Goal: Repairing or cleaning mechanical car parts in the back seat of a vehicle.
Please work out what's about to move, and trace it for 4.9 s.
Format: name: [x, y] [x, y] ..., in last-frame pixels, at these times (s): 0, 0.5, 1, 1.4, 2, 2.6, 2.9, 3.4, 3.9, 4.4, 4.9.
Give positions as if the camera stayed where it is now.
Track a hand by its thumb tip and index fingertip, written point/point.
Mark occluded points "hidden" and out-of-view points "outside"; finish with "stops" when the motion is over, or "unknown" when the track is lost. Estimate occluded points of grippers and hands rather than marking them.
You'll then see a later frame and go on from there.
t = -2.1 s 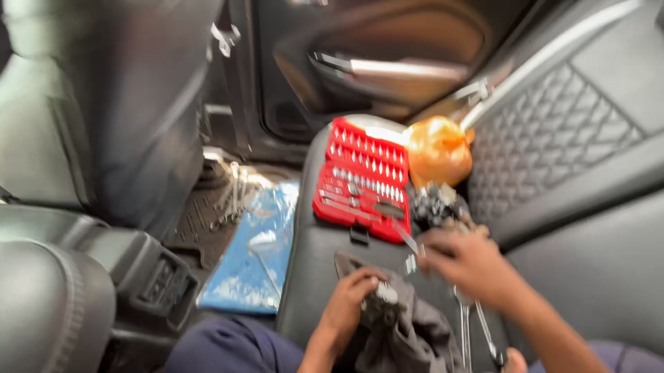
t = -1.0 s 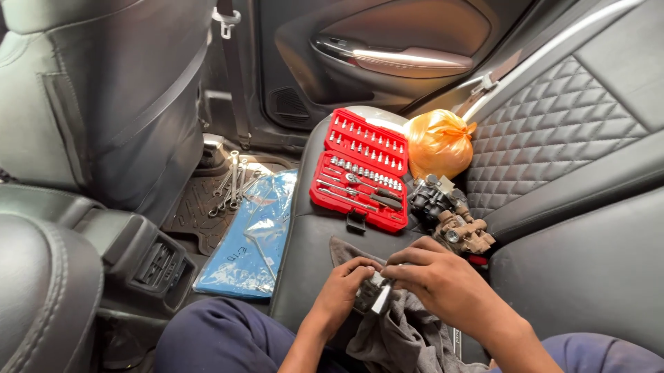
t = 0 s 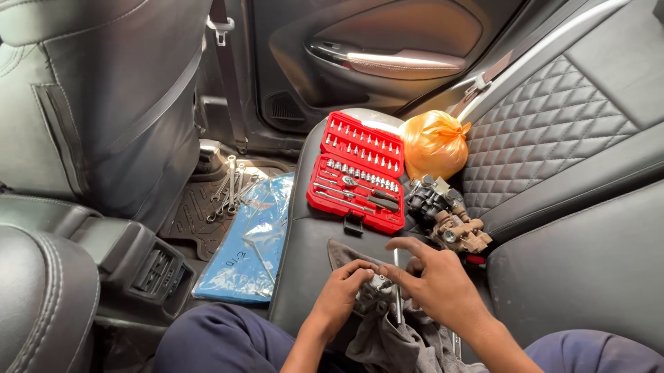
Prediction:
steel T-handle socket wrench: [397, 282] [391, 276] [398, 275] [399, 279] [390, 281] [385, 263] [394, 269] [393, 281] [383, 271] [384, 268] [391, 262]
left hand: [369, 272]/[379, 274] [370, 273]/[381, 276] [369, 274]/[379, 277] [370, 273]/[381, 277] [370, 272]/[379, 278] [371, 272]/[381, 275] [370, 272]/[378, 277] [373, 273]/[380, 275] [376, 277]/[384, 269] [384, 315]/[381, 268] [387, 309]/[378, 273]
right hand: [387, 270]/[392, 251] [385, 275]/[397, 269] [403, 294]/[392, 269] [392, 282]/[391, 258] [395, 288]/[389, 240] [401, 283]/[379, 255] [428, 290]/[380, 270] [387, 297]/[386, 261] [378, 278]/[376, 265] [383, 273]/[394, 272] [386, 265]/[396, 268]

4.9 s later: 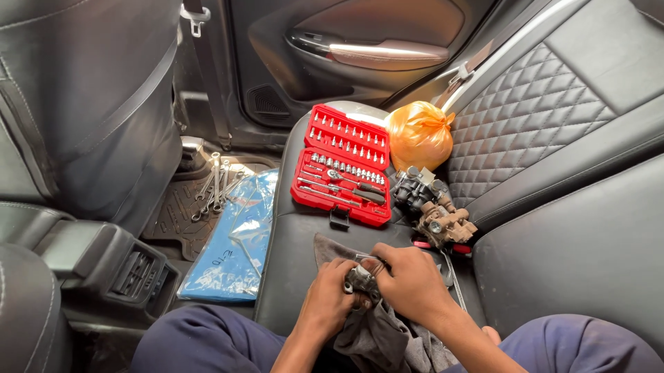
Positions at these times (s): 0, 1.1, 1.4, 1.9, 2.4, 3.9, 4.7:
steel T-handle socket wrench: [370, 259] [372, 259] [388, 242] [374, 247] [381, 267] [392, 250] [385, 256]
left hand: [369, 306]/[360, 270] [371, 308]/[365, 267] [372, 308]/[364, 268] [371, 308]/[369, 262] [373, 309]/[370, 263] [375, 313]/[376, 267] [352, 318]/[352, 256]
right hand: [365, 262]/[375, 264] [370, 267]/[380, 266] [387, 237]/[386, 241] [374, 252]/[379, 249] [380, 274]/[373, 269] [381, 245]/[387, 221] [385, 270]/[382, 249]

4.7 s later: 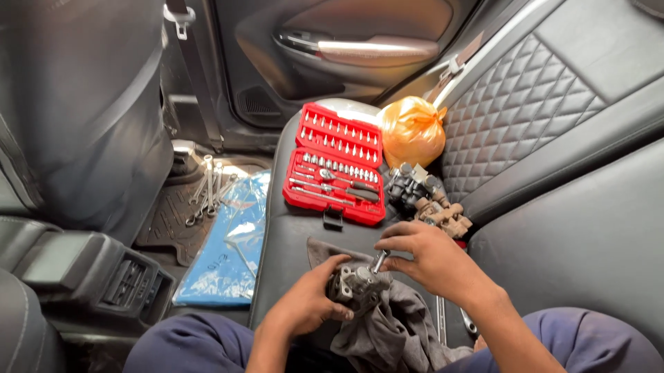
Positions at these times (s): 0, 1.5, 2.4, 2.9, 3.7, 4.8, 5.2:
steel T-handle socket wrench: [381, 257] [362, 273] [353, 250] [358, 248] [361, 243] stops
left hand: [349, 320]/[348, 257] [374, 307]/[368, 276] [377, 291]/[364, 271] [375, 294]/[363, 269] [383, 292]/[367, 274] [384, 293]/[370, 277] [384, 295]/[373, 275]
right hand: [381, 271]/[378, 250] [366, 283]/[364, 261] [358, 254]/[357, 254] [359, 248]/[363, 246] [358, 247]/[364, 258] [366, 243]/[373, 261] [366, 244]/[370, 266]

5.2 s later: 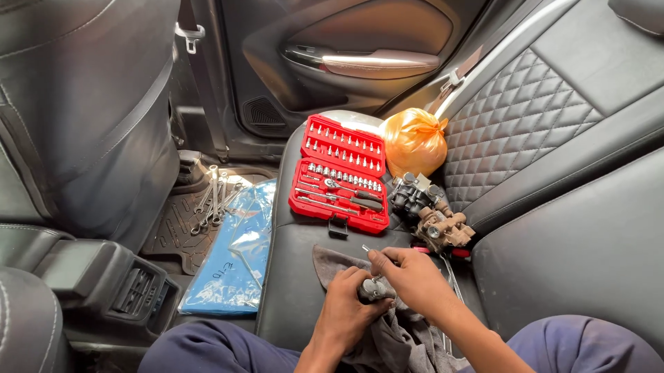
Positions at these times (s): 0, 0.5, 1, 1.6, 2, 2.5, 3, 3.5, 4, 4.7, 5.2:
grey metal valve body: [376, 290] [356, 278] [340, 284] [352, 285] [357, 287] [358, 287] [353, 261] [360, 277] [357, 277] [366, 273] [367, 278]
steel T-handle socket wrench: [370, 253] [410, 243] [378, 246] [382, 271] [385, 274] [383, 272] [380, 249] [373, 242] [363, 246] [374, 261] [372, 264]
left hand: [390, 303]/[379, 283] [377, 275]/[365, 275] [313, 258]/[340, 258] [321, 256]/[343, 260] [328, 257]/[350, 263] [342, 254]/[346, 255] [359, 268]/[345, 243] [370, 291]/[362, 249] [373, 291]/[363, 250] [374, 285]/[366, 251] [377, 292]/[368, 253]
right hand: [373, 252]/[376, 274] [409, 227]/[405, 252] [380, 247]/[378, 266] [361, 262]/[364, 270] [366, 255]/[370, 277] [363, 266]/[367, 274] [366, 278]/[369, 260] [382, 242]/[373, 251] [373, 253]/[372, 246] [389, 265]/[370, 257] [390, 269]/[370, 255]

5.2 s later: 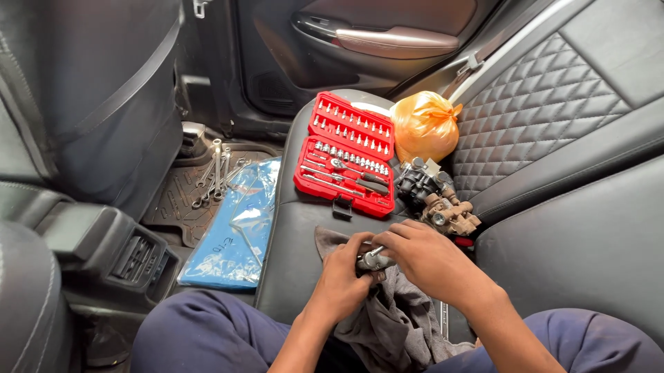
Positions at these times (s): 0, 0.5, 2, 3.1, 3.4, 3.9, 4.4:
grey metal valve body: [373, 261] [370, 261] [367, 290] [366, 278] stops
steel T-handle socket wrench: [378, 249] [372, 245] [412, 213] [374, 228] [374, 226] [426, 211] hidden
left hand: [381, 276]/[374, 237] [387, 272]/[378, 245] [390, 294]/[377, 276] [377, 236]/[379, 265] [375, 234]/[383, 260] [329, 216]/[334, 246] [342, 220]/[352, 240]
right hand: [396, 254]/[376, 239] [378, 247]/[374, 240] [422, 203]/[408, 213] [382, 228]/[367, 238] [383, 225]/[375, 243] [432, 201]/[422, 216] [396, 287]/[399, 280]

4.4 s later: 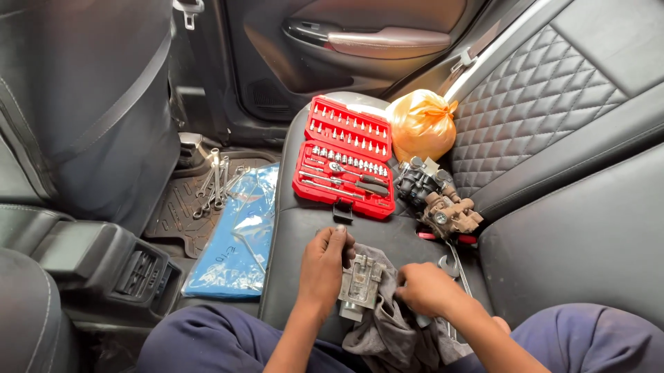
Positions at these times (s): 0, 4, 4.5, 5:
right hand: [399, 293]/[401, 285] [340, 159]/[361, 158] [340, 148]/[352, 150] [401, 291]/[414, 284]

